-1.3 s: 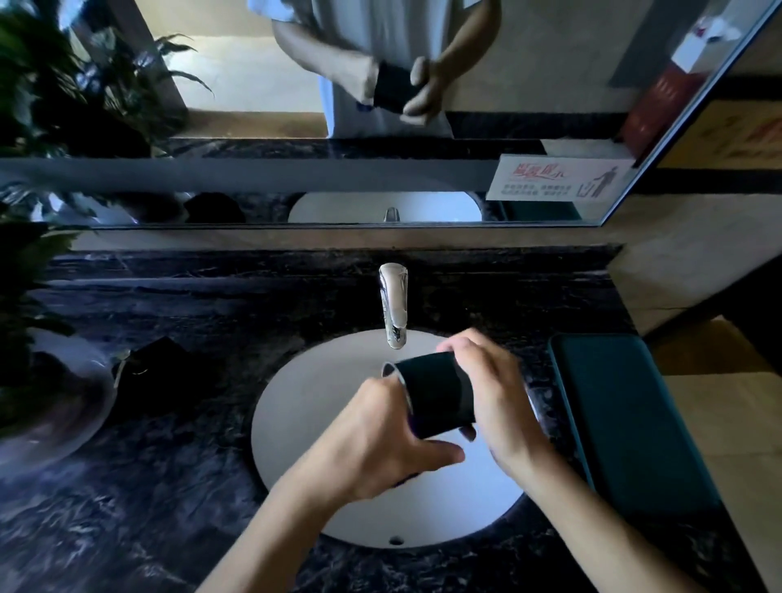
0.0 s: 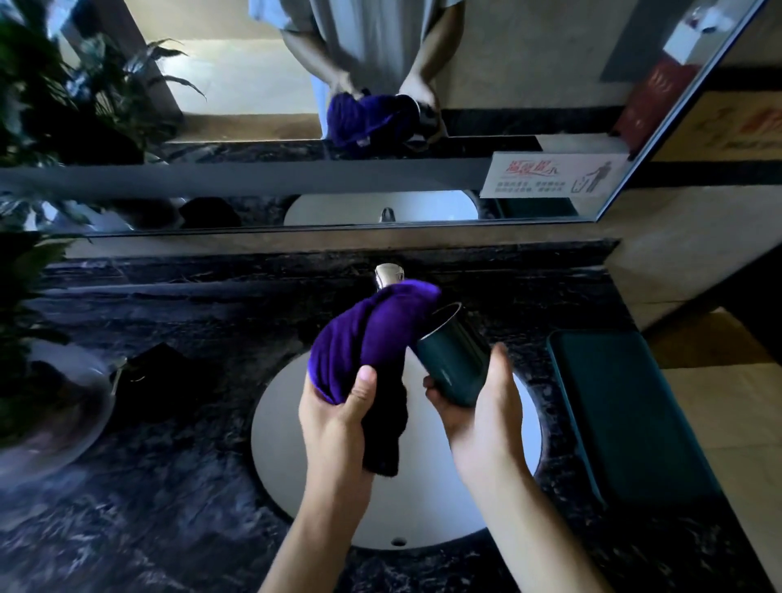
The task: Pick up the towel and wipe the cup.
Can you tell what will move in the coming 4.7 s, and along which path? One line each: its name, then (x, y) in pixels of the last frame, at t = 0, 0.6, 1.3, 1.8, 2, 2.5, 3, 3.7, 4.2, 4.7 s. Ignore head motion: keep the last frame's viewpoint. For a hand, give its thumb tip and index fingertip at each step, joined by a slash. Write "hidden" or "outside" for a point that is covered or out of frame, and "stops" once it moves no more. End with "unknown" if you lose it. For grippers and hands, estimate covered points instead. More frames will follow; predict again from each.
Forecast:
dark green metal cup: (451, 355) (380, 366) (417, 374) (400, 348) (414, 350) (379, 343) (388, 343) (382, 363) (430, 466) (437, 501)
purple towel: (364, 352) (363, 384) (452, 380) (452, 357) (462, 366) (430, 395) (428, 396) (459, 415) (594, 547) (525, 569)
left hand: (371, 368)/(351, 340) (398, 365)/(360, 329) (416, 370)/(413, 335) (423, 355)/(415, 328) (434, 365)/(417, 333) (410, 360)/(367, 326) (420, 368)/(376, 327) (418, 389)/(387, 351) (459, 486)/(424, 432) (467, 518)/(434, 472)
right hand: (487, 342)/(453, 348) (409, 364)/(389, 351) (447, 374)/(422, 358) (441, 375)/(442, 416) (445, 339)/(414, 349) (423, 378)/(431, 401) (432, 367)/(393, 357) (478, 398)/(439, 375) (640, 524)/(583, 502) outside/(540, 558)

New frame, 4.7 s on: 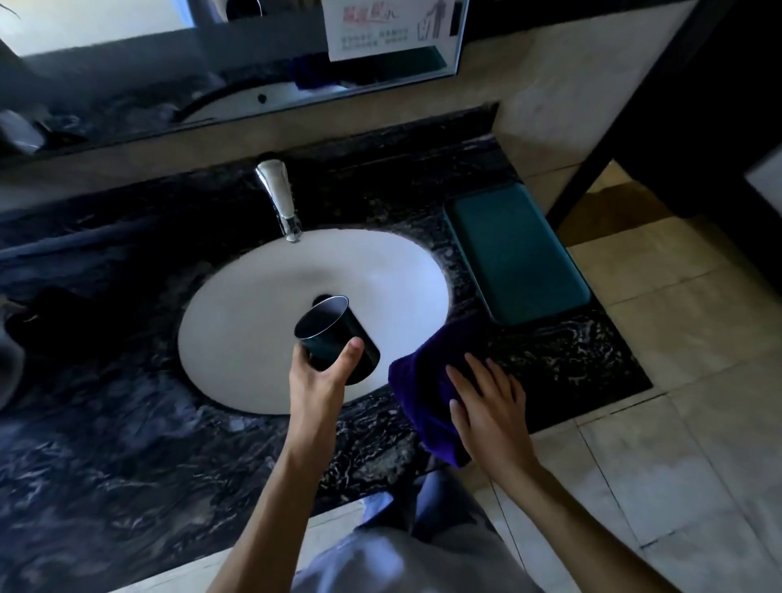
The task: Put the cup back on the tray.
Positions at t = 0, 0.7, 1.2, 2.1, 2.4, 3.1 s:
dark green metal cup: (336, 339) (369, 342) (413, 305) (532, 233) (522, 236) (520, 239)
purple towel: (442, 391) (449, 402) (466, 407) stops
left hand: (358, 340)/(335, 321) (402, 358)/(365, 337) (438, 326)/(394, 294) (490, 371)/(461, 341) stops
right hand: (453, 403)/(451, 378) (417, 399)/(428, 359) (416, 340)/(414, 279) (517, 256)/(542, 220) (510, 260)/(532, 226) (506, 265)/(531, 227)

